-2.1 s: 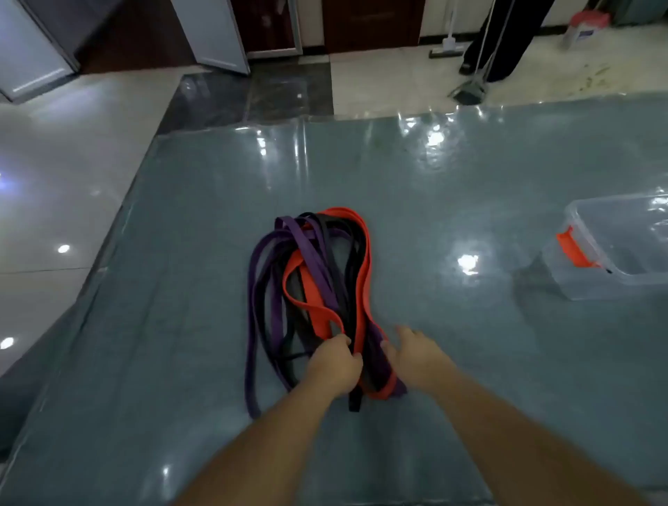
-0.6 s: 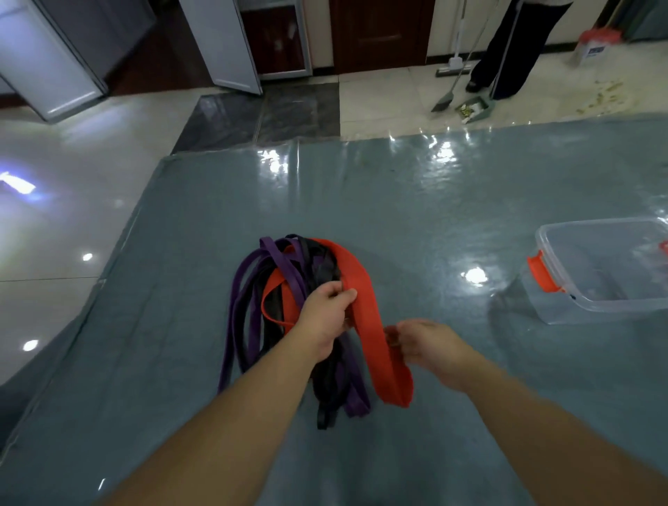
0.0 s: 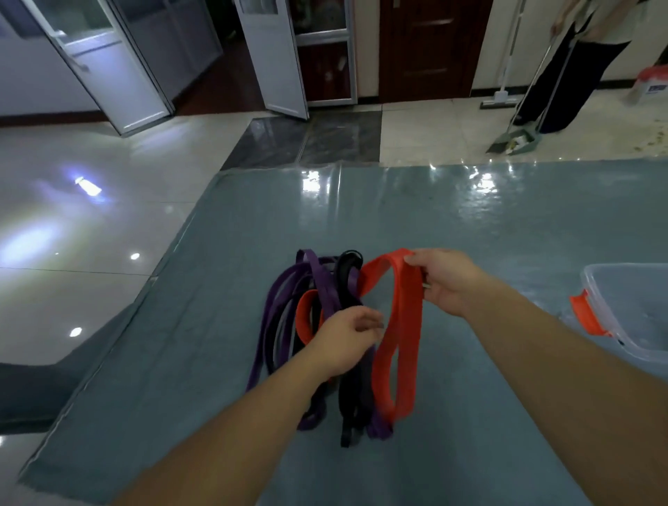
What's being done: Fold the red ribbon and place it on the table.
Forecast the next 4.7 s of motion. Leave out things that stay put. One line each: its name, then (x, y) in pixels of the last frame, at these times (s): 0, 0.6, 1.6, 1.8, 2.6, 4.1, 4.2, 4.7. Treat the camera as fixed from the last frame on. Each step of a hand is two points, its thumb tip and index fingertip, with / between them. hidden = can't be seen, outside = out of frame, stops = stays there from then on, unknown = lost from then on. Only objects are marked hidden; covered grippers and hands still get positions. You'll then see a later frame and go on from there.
red ribbon: (397, 318) (392, 237) (403, 210) (406, 228) (440, 280) (446, 401) (482, 421) outside
left hand: (380, 331)/(384, 318) (370, 242)/(372, 238) (378, 122)/(388, 132) (396, 124)/(412, 133) (424, 232)/(436, 245) (507, 314)/(511, 324) (541, 334)/(540, 347) outside
right hand: (403, 262)/(397, 256) (428, 187)/(410, 168) (418, 222)/(417, 205) (411, 218)/(420, 191) (477, 205)/(472, 212) (441, 380)/(476, 344) (480, 397)/(506, 369) outside

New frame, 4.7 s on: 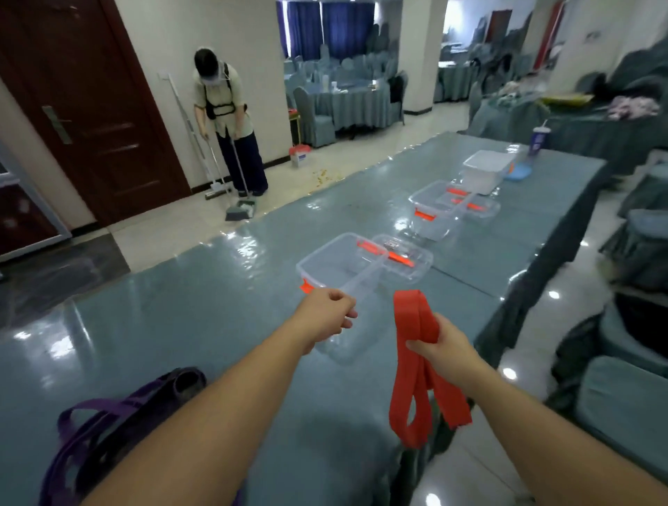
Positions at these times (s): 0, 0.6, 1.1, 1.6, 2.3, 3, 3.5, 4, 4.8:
red ribbon: (421, 365) (634, 372) (666, 332) (646, 272) outside (642, 182) (588, 166) (544, 156) (526, 174)
left hand: (351, 302)/(355, 309) (536, 314)/(530, 315) (575, 276)/(568, 273) (572, 248)/(565, 247) (621, 203)/(613, 202) (590, 181)/(586, 184) (546, 171)/(540, 174) (527, 178)/(518, 182) (516, 198)/(507, 202)
right hand: (410, 346)/(412, 326) (612, 352)/(613, 329) (656, 319)/(656, 306) (651, 267)/(645, 256) outside/(664, 232) (636, 185)/(630, 179) (585, 168)/(576, 166) (539, 163)/(531, 164) (516, 192)/(498, 183)

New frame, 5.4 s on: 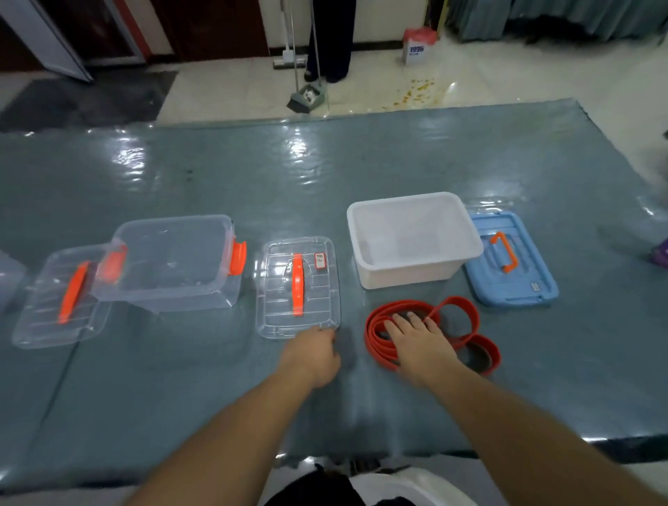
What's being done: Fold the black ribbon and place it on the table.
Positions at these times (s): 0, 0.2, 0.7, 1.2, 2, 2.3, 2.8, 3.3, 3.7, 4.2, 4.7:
red ribbon: (430, 334) (433, 336) (412, 331) hidden hidden hidden hidden hidden hidden hidden hidden
left hand: (332, 351)/(332, 338) (311, 355)/(308, 342) (189, 431)/(182, 416) outside outside outside outside outside outside outside outside
right hand: (396, 355)/(387, 314) (381, 349)/(368, 316) (257, 391)/(247, 357) (10, 476)/(16, 437) outside outside outside outside outside outside outside

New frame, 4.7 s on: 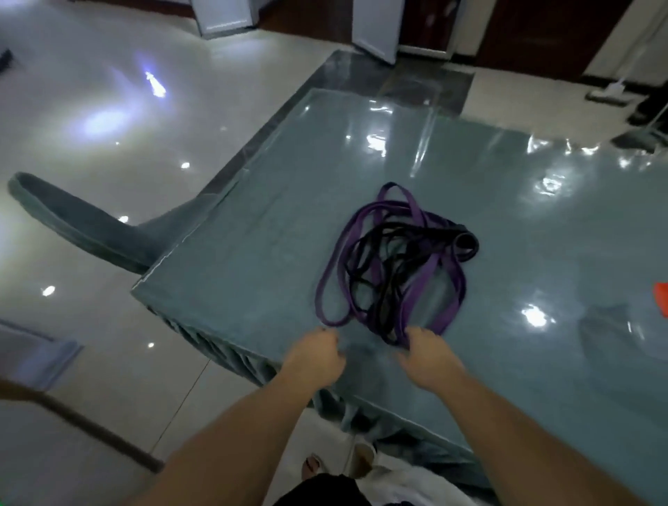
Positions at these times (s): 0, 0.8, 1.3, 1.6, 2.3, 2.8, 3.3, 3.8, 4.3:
black ribbon: (397, 266) (397, 266) (408, 253) (448, 217) (501, 115) (510, 101) (548, 96) (529, 121) (555, 85)
left hand: (341, 349)/(335, 340) (331, 314)/(332, 308) (360, 275)/(362, 272) (412, 229)/(416, 185) (523, 89)/(520, 87) outside/(582, 33) outside (576, 128)/(562, 120) (535, 55)/(547, 57)
right hand: (397, 352)/(408, 345) (367, 310)/(376, 312) (425, 218)/(424, 219) (480, 127)/(479, 135) outside (622, 35)/(609, 41) (534, 80)/(537, 113) outside outside

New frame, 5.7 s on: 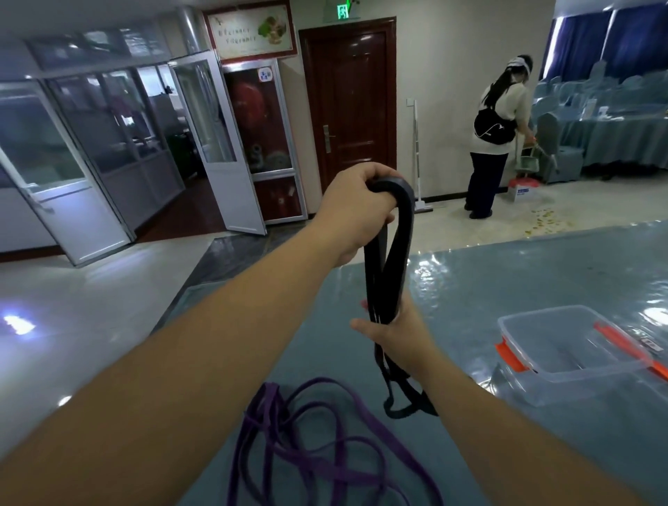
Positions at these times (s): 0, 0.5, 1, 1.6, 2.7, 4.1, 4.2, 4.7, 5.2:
black ribbon: (388, 292) (417, 334) (449, 350) (452, 438) outside outside outside outside outside
left hand: (392, 199)/(403, 183) (366, 224)/(373, 213) (373, 351)/(369, 346) (463, 481)/(467, 401) outside outside outside outside outside
right hand: (352, 321)/(368, 291) (407, 367)/(411, 357) (465, 328)/(466, 314) (479, 391)/(484, 355) outside outside outside outside outside

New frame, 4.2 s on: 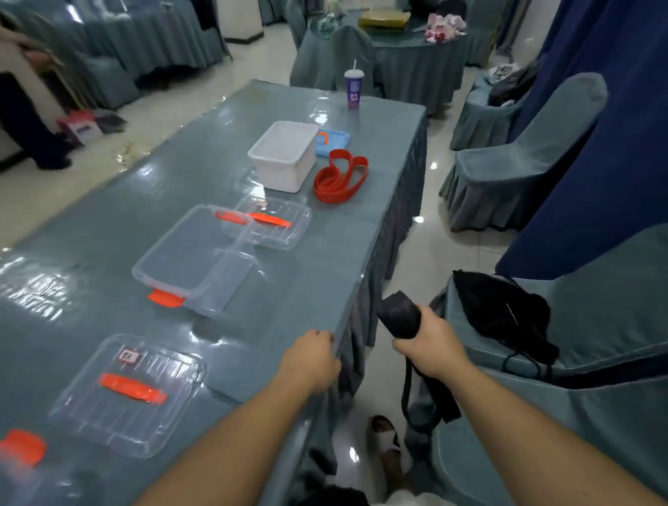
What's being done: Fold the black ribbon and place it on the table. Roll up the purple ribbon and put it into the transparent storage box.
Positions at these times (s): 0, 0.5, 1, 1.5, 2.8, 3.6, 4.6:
black ribbon: (415, 349) (367, 270) (285, 257) (274, 280) (266, 297) hidden hidden
left hand: (335, 358)/(329, 342) (294, 296)/(283, 285) (244, 334)/(233, 329) (270, 362)/(256, 368) outside unknown
right hand: (395, 342)/(405, 314) (358, 282)/(356, 267) (285, 272)/(267, 264) (280, 323)/(240, 299) outside/(122, 498) unknown

